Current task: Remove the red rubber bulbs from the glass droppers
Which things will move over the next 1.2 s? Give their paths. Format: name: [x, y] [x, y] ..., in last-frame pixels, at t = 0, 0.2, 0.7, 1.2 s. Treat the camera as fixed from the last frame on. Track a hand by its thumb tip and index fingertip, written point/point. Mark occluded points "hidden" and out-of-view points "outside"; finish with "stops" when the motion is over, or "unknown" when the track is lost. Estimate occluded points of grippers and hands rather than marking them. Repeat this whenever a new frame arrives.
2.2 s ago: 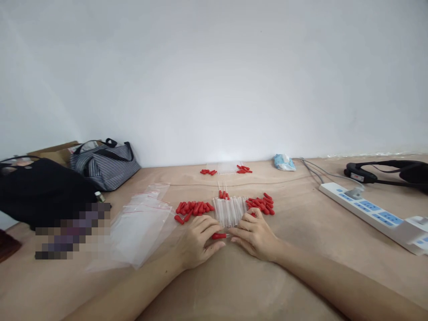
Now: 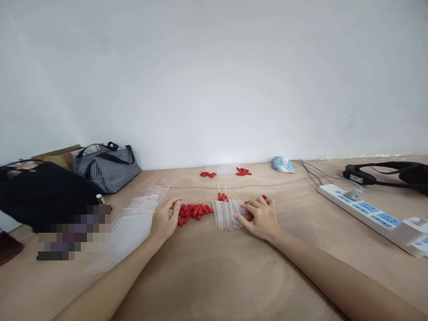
left hand: [179, 202]/[182, 201] [189, 199]/[189, 199] unknown
right hand: [237, 214]/[241, 209] [245, 206]/[245, 211] [251, 210]/[253, 219] [250, 211]/[253, 220]

